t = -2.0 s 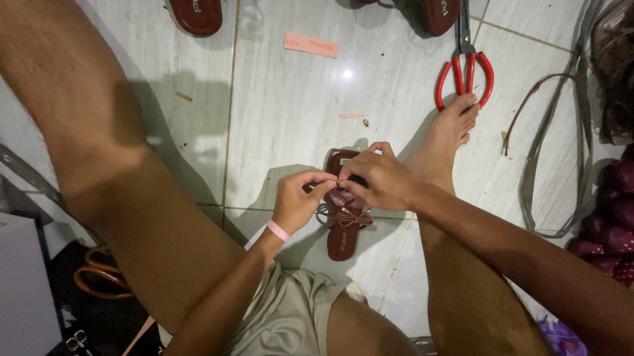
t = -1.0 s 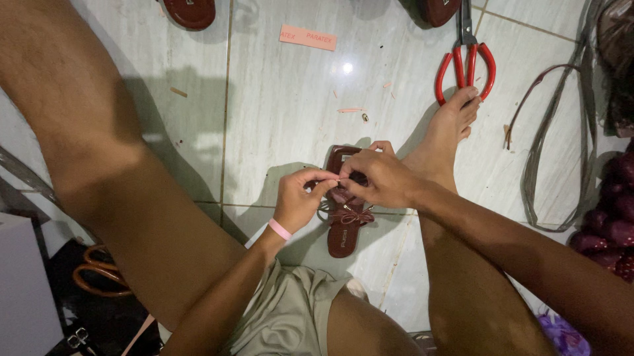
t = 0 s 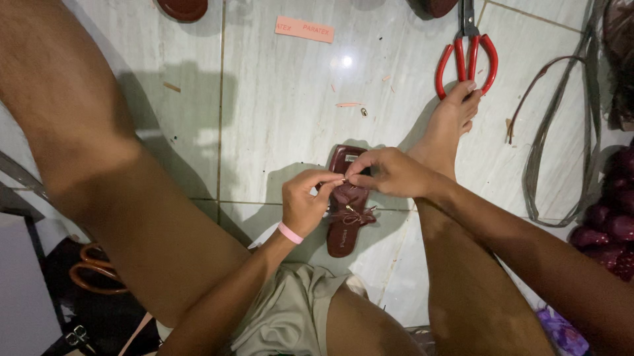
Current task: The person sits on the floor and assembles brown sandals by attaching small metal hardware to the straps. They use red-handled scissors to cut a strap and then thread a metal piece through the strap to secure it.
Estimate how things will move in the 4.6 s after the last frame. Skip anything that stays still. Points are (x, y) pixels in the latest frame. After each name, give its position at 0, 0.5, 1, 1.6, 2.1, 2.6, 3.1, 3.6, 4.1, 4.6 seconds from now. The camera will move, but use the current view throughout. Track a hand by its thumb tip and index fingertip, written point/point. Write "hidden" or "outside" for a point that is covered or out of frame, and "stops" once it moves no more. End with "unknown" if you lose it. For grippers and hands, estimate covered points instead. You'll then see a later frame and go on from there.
left hand: (334, 181)/(338, 175) (337, 182)/(340, 177) (336, 184)/(343, 186) (338, 187)/(347, 186) (340, 187)/(344, 184) stops
right hand: (352, 182)/(347, 177) (351, 185)/(347, 184) (353, 191)/(349, 188) (355, 189)/(357, 185) stops

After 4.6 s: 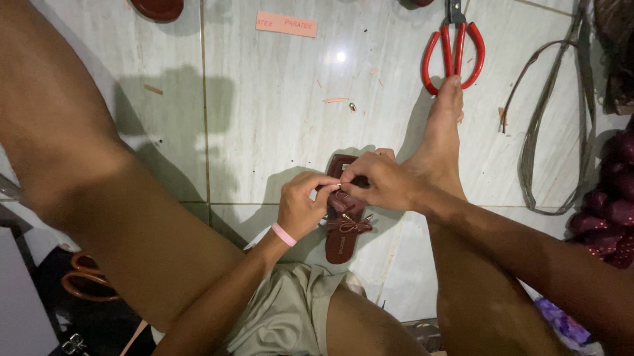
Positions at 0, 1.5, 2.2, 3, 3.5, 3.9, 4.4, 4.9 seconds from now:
brown sandal with bow straps: (343, 209) (344, 208) (343, 202) (341, 190) (343, 188) (346, 188) (346, 194) (345, 195)
small metal strap end cap: (340, 184) (342, 188) (338, 180) (323, 163) (301, 148) (312, 154) stops
left hand: (332, 185)/(336, 181) (336, 187)/(337, 183) (333, 181)/(334, 177) (317, 165)/(316, 160) (300, 153)/(299, 148) (303, 156)/(303, 144) (322, 160)/(328, 155) (326, 169)/(325, 164)
right hand: (350, 192)/(348, 185) (348, 201)/(352, 189) (347, 186)/(347, 179) (334, 170)/(330, 162) (341, 176)/(340, 166) (347, 172)/(345, 159) (341, 179)/(341, 169) (342, 173)/(339, 168)

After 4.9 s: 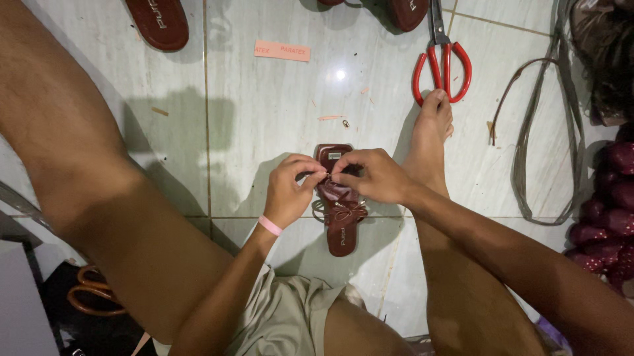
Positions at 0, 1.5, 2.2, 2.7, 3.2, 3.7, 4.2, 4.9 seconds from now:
small metal strap end cap: (307, 159) (307, 159) (307, 159) (307, 159) (307, 159) hidden hidden (324, 172)
left hand: (321, 175)/(320, 170) (322, 176)/(325, 171) (318, 176)/(321, 172) (322, 177)/(325, 174) (300, 165)/(297, 155) (301, 162)/(301, 159) (293, 162)/(302, 153) (317, 173)/(321, 167)

